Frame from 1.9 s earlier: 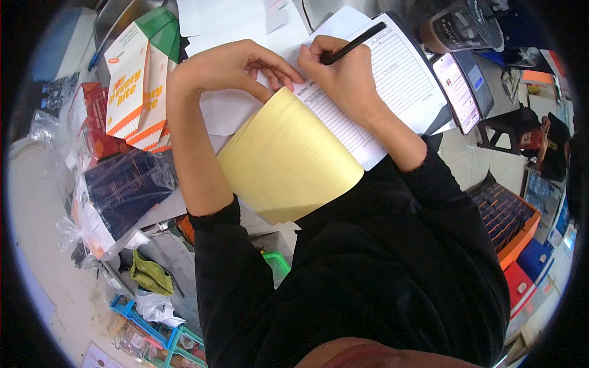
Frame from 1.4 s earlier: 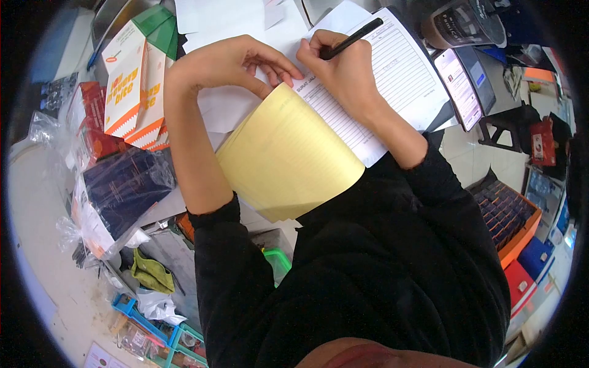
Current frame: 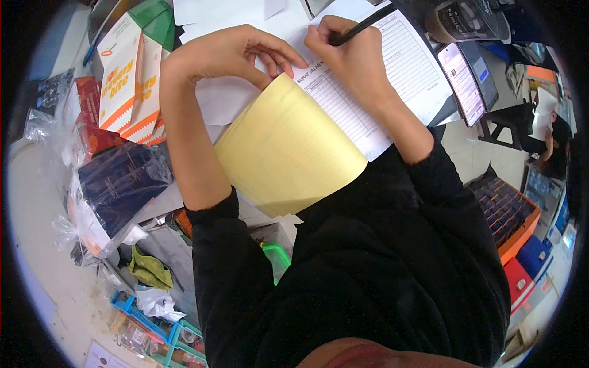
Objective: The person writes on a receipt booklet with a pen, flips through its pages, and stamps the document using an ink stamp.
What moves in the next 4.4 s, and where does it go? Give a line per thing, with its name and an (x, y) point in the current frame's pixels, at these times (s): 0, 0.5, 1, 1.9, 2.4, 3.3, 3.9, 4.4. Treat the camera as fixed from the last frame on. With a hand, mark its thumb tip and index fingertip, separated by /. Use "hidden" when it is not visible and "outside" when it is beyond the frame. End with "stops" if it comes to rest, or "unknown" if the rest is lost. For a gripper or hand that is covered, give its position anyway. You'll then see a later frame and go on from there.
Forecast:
black pen: (364, 25) (366, 25) (372, 24) (375, 23) (378, 21) (453, 49) (418, 26) (386, 11)
receipt booklet with white and yellow pages: (331, 116) (331, 116) (331, 116) (331, 116) (331, 116) (333, 113) (336, 116) (344, 120)
left hand: (270, 91)/(300, 70) (266, 91)/(302, 69) (267, 91)/(304, 68) (271, 92)/(301, 67) (268, 91)/(302, 68) (338, 42)/(320, 47) (326, 54)/(330, 50) (270, 104)/(276, 100)
right hand: (308, 32)/(322, 44) (309, 32)/(325, 44) (320, 28)/(336, 42) (316, 25)/(333, 38) (327, 20)/(342, 37) (405, 3)/(401, 18) (364, 7)/(365, 28) (335, 12)/(349, 26)

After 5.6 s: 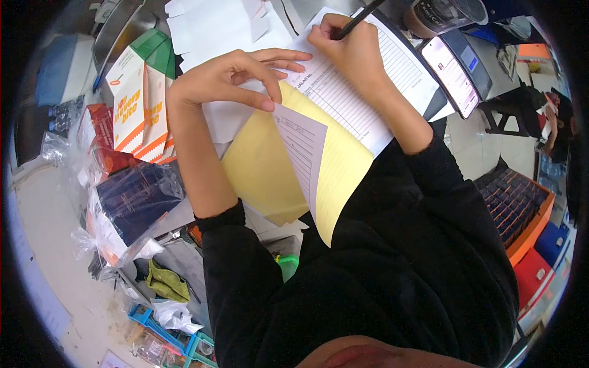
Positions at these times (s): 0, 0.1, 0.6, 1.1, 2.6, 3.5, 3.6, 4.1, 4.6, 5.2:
black pen: (357, 19) (355, 20) (367, 11) (359, 14) (427, 37) (488, 58) (487, 57) hidden hidden hidden
receipt booklet with white and yellow pages: (333, 120) (333, 120) (332, 120) (331, 118) (328, 126) (322, 127) (324, 128) (326, 132) (320, 121) (308, 89)
right hand: (311, 31)/(326, 39) (309, 32)/(323, 38) (316, 25)/(333, 34) (314, 26)/(331, 34) (393, 4)/(388, 17) (493, 71)/(495, 63) (495, 71)/(497, 65) unknown

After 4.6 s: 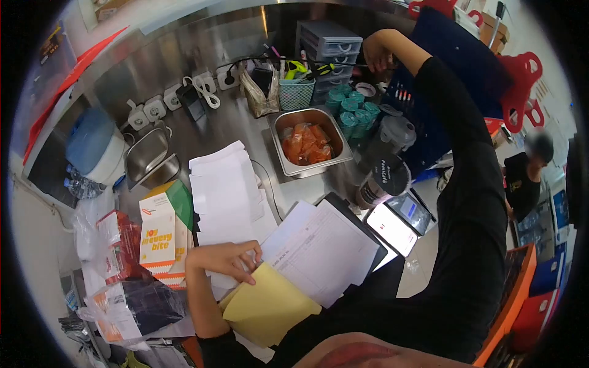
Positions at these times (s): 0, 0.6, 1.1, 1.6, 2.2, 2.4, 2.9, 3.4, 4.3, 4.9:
receipt booklet with white and yellow pages: (293, 282) (286, 264) stops
ink stamp with red handle: (261, 79) (261, 79) (261, 79) (264, 74) (289, 151) (347, 263) (372, 311) (405, 250) (349, 249) (350, 248)
black stamp cover: hidden hidden hidden hidden (262, 157) (319, 272) (264, 329) (203, 311) stops
left hand: (254, 283)/(257, 262) (255, 248)/(252, 241) (256, 252)/(258, 238) (263, 83)/(265, 61) (259, 142)/(269, 137) (314, 266)/(329, 256) (263, 339)/(271, 313) (218, 311)/(198, 300) (344, 283)/(339, 270) (347, 266)/(336, 244)
right hand: (375, 64)/(382, 66) (362, 79)/(367, 84) (397, 133)/(401, 127) (450, 282)/(446, 276) (434, 272)/(437, 249) (353, 302)/(353, 280) (374, 324)/(376, 319) (414, 254)/(401, 245) (347, 255)/(346, 235) (349, 257)/(346, 238)

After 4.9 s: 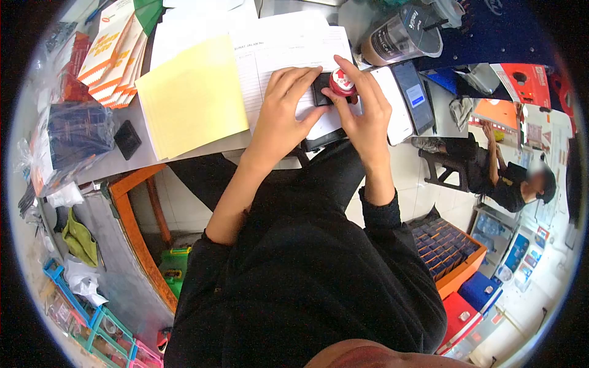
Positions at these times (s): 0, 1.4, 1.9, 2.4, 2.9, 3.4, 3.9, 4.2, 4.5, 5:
ink stamp with red handle: (336, 86) (321, 86) (318, 87) (318, 87) (338, 96) (430, 97) (413, 126) (409, 127) (369, 155) (361, 158)
black stamp cover: (127, 139) (127, 139) (127, 139) (127, 139) (127, 141) (128, 146) (240, 137) (271, 133) (289, 134) (307, 138)
left hand: (323, 109)/(320, 69) (316, 107)/(313, 75) (319, 107)/(313, 72) (120, 161)/(107, 147) (140, 152)/(112, 128) (136, 151)/(117, 126) (200, 134)/(258, 103) (235, 123)/(292, 102) (257, 124)/(310, 100) (296, 146)/(324, 106)
right hand: (330, 94)/(339, 59) (294, 27)/(318, 7) (287, 28)/(308, 7) (291, 25)/(312, 9) outside (422, 91)/(431, 74) (427, 133)/(408, 103) (421, 130)/(404, 109) (364, 156)/(372, 136) (349, 161)/(360, 141)

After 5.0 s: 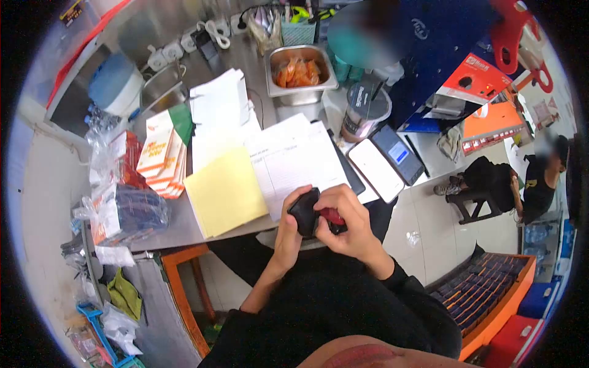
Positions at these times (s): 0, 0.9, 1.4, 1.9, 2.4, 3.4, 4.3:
ink stamp with red handle: (322, 214) (370, 164) (314, 167) (314, 170) (309, 173) (312, 174) (309, 179)
black stamp cover: (302, 212) (244, 219) (270, 218) (272, 218) (276, 216) (293, 211) (290, 220)
left hand: (284, 215)/(305, 188) (229, 212)/(250, 199) (257, 212)/(273, 207) (260, 212)/(275, 207) (267, 213)/(281, 209) (286, 206)/(298, 203) (280, 214)/(295, 213)
right hand: (322, 219)/(320, 204) (373, 165)/(377, 145) (316, 174)/(321, 148) (315, 175)/(322, 153) (325, 154)/(328, 132) (272, 139)/(284, 116) (264, 151)/(276, 119)

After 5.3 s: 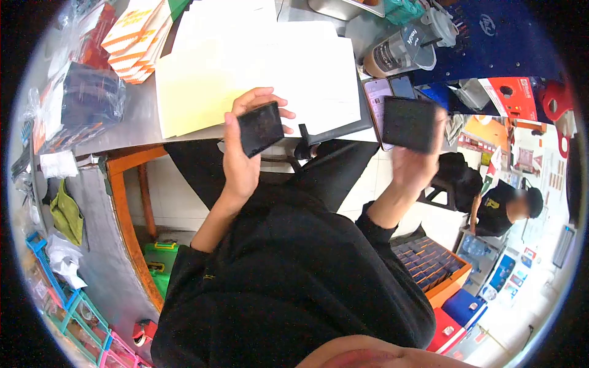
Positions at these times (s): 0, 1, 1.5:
ink stamp with red handle: (410, 124) (325, 183) (447, 128)
black stamp cover: (260, 129) (325, 164) (437, 124)
left hand: (224, 111)/(273, 93) (304, 181)/(331, 147) (309, 141)/(326, 134)
right hand: (421, 125)/(426, 112) (322, 176)/(340, 162) (446, 125)/(458, 123)

